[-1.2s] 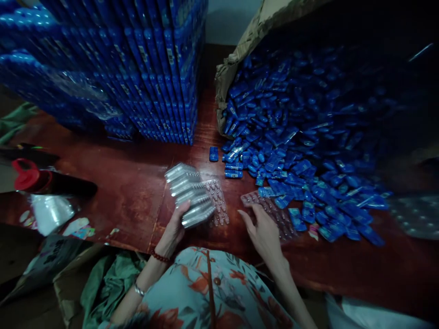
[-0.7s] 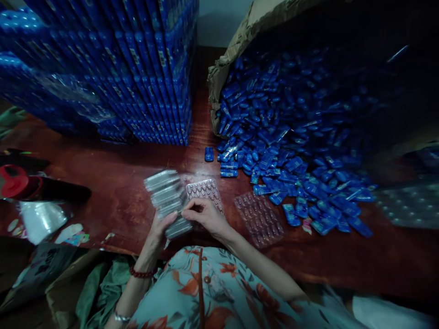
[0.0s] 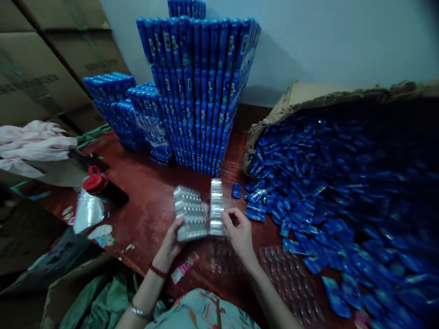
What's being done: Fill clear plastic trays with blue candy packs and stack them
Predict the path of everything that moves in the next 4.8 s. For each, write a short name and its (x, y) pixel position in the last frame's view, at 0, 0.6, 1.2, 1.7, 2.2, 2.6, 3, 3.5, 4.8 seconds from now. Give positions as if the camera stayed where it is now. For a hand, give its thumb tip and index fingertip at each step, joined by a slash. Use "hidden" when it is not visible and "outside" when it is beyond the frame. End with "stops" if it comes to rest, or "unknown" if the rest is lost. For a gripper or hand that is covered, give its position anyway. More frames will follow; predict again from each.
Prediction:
thick stack of clear plastic trays: (190, 214) (176, 190) (176, 190) (180, 191) (173, 189) (173, 190) (174, 190) (200, 195) outside
thin stack of clear plastic trays: (217, 207) (214, 214) (217, 205) (179, 188) hidden hidden hidden hidden hidden
clear plastic tray: hidden (237, 202) (258, 212) (238, 222) (233, 231) (231, 237) stops
left hand: (185, 216)/(189, 214) (178, 198)/(162, 189) (205, 210)/(198, 199) (171, 199)/(161, 194) (159, 193)/(156, 186) (163, 196)/(163, 187) (164, 193)/(166, 185) (188, 206)/(189, 190) (224, 227)/(221, 216)
right hand: (223, 213)/(223, 219) (240, 207)/(241, 213) (249, 235)/(251, 242) (236, 242)/(235, 249) (226, 248)/(222, 245) (206, 205)/(207, 203) (185, 185)/(186, 184) (210, 198)/(217, 180) outside

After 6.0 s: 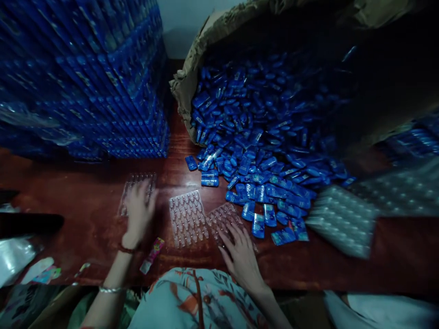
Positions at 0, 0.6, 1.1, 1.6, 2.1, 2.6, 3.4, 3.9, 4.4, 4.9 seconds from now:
clear plastic tray: (137, 195) (117, 183) stops
clear plastic tray: (189, 218) (166, 203) (150, 178) (159, 181) stops
clear plastic tray: (230, 228) (214, 219) (196, 228) (201, 227) (195, 219) (190, 215) stops
blue candy pack: hidden hidden hidden hidden (217, 184) (229, 187) (207, 218) (215, 215) (219, 210) (208, 196)
blue candy pack: hidden hidden hidden hidden (213, 193) (212, 193) (212, 193) (203, 187) (202, 178) (187, 189)
left hand: (156, 195)/(150, 181) (167, 228)/(173, 211) (145, 185)/(125, 183) (205, 238)/(217, 226) (204, 228)/(208, 214) unknown
right hand: (224, 247)/(219, 232) (214, 229)/(209, 217) (204, 221)/(197, 213) (207, 190)/(209, 175) (218, 185)/(218, 177) (232, 190)/(235, 179) (206, 219)/(207, 217) (215, 216)/(218, 214) (222, 211)/(222, 212) (212, 198)/(213, 199)

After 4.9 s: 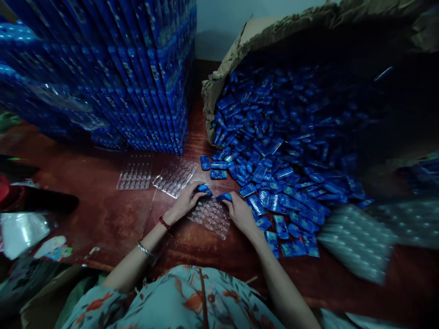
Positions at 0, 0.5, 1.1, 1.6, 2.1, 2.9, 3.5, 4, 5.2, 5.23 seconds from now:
blue candy pack: (218, 175) (218, 175) (218, 175) (218, 175) (220, 174) (200, 203) (209, 202) (205, 201) stops
blue candy pack: hidden hidden hidden hidden (244, 195) (219, 208) (227, 206) (216, 206) stops
blue candy pack: hidden hidden hidden hidden hidden hidden hidden (256, 220) (207, 211) (207, 211)
blue candy pack: hidden hidden hidden hidden hidden hidden hidden (260, 206) (216, 212) (216, 212)
left hand: (204, 193)/(205, 186) (207, 193)/(209, 185) (204, 193)/(213, 190) (203, 197)/(215, 190) (219, 176)/(220, 170) (197, 206)/(201, 201) (201, 209)/(213, 201) (247, 216)/(250, 212) (203, 217)/(211, 214) (204, 217)/(211, 213)
right hand: (225, 200)/(226, 201) (225, 199)/(226, 200) (225, 201)/(225, 200) (221, 201)/(219, 193) (243, 187)/(251, 183) (228, 213)/(219, 205) (226, 213)/(217, 202) (259, 208)/(260, 204) (217, 216)/(211, 212) (217, 216)/(211, 212)

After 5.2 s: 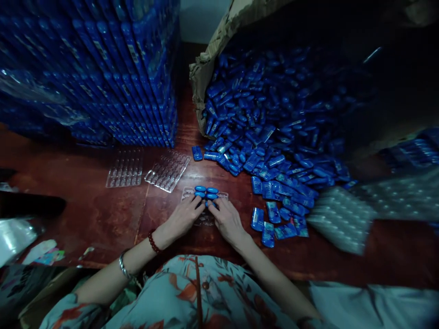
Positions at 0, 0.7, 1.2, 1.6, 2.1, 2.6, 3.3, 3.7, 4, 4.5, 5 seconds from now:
clear plastic tray: (204, 207) (199, 208) (199, 208) (199, 208) (201, 206) (204, 206) (213, 200) (210, 200) stops
blue candy pack: (197, 154) (197, 151) (188, 165) (169, 200) (184, 201) (196, 210) (207, 200) (198, 201) stops
blue candy pack: (257, 219) (248, 215) (223, 213) (206, 216) (205, 208) (210, 206) (213, 202) stops
blue candy pack: hidden hidden hidden hidden hidden hidden (210, 154) (210, 154) (196, 167) (181, 208) (201, 209)
blue candy pack: hidden hidden hidden hidden hidden hidden (257, 183) (246, 194) (254, 209) (216, 207) (214, 210)
left hand: (199, 208)/(206, 204) (202, 155)/(196, 139) (187, 170)/(191, 164) (164, 204)/(166, 196) (177, 216)/(189, 203) (187, 216)/(198, 207) (204, 192)/(205, 187) (211, 159)/(211, 156) (190, 168)/(193, 168) (181, 210)/(178, 203) (195, 214)/(206, 208)
right hand: (212, 206)/(205, 203) (246, 214)/(253, 215) (228, 220)/(224, 212) (214, 222)/(209, 212) (217, 215)/(204, 208) (219, 212)/(206, 205) (255, 191)/(254, 184) (245, 197)/(245, 185) (246, 211)/(248, 204) (227, 211)/(216, 208) (224, 214)/(212, 211)

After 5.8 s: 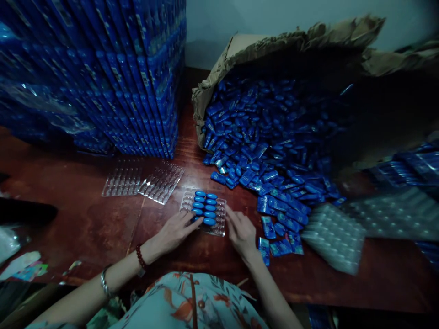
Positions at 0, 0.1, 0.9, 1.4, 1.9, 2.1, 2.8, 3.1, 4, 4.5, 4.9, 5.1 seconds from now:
blue candy pack: (218, 178) (218, 178) (210, 180) (171, 222) (181, 228) (180, 229) (192, 227) (192, 225) stops
blue candy pack: hidden hidden (245, 202) (246, 200) (215, 235) (211, 240) (205, 230) (204, 227) stops
blue candy pack: hidden hidden hidden hidden hidden hidden hidden (232, 210) (230, 213) (207, 221) (180, 186) (180, 186)
blue candy pack: hidden hidden hidden hidden hidden hidden hidden (229, 197) (234, 196) (242, 206) (233, 204) (236, 211)
left hand: (193, 225)/(205, 219) (195, 220)/(207, 213) (208, 182)/(211, 175) (168, 222)/(167, 211) (175, 228)/(178, 220) (177, 232)/(180, 221) (180, 234)/(193, 225) (188, 233)/(196, 232) (239, 218)/(242, 212) (202, 223)/(209, 214) (175, 183)/(176, 175) (177, 184)/(178, 175)
right hand: (228, 215)/(223, 201) (239, 192)/(237, 181) (240, 200)/(242, 187) (245, 203)/(246, 197) (219, 236)/(217, 226) (215, 244)/(214, 232) (212, 234)/(209, 227) (209, 232)/(204, 227) (232, 199)/(229, 190) (240, 201)/(242, 192) (235, 200)/(239, 194) (237, 207)/(239, 198)

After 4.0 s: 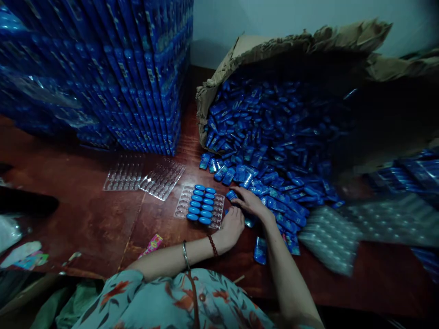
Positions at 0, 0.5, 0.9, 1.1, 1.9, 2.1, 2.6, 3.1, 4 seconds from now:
blue candy pack: (228, 212) (206, 218) (178, 184) (179, 183) (185, 187) stops
blue candy pack: (233, 196) (240, 205) (230, 203) (233, 210) (219, 196) (219, 194) (221, 200) stops
blue candy pack: hidden hidden hidden hidden hidden hidden hidden (218, 168) (180, 205)
blue candy pack: hidden hidden hidden hidden hidden hidden hidden (229, 182) (220, 207)
left hand: (237, 218)/(240, 212) (201, 220)/(208, 212) (175, 180)/(177, 173) (177, 181)/(178, 173) (180, 188)/(187, 185) (183, 188)/(187, 189) (199, 181)/(202, 179) (217, 173)/(218, 167) (179, 199)/(181, 202)
right hand: (231, 199)/(229, 189) (239, 201)/(241, 192) (234, 200)/(238, 194) (236, 206)/(238, 198) (226, 199)/(220, 192) (227, 199)/(215, 189) (230, 187)/(224, 182) (228, 183)/(230, 174) (229, 212)/(217, 202)

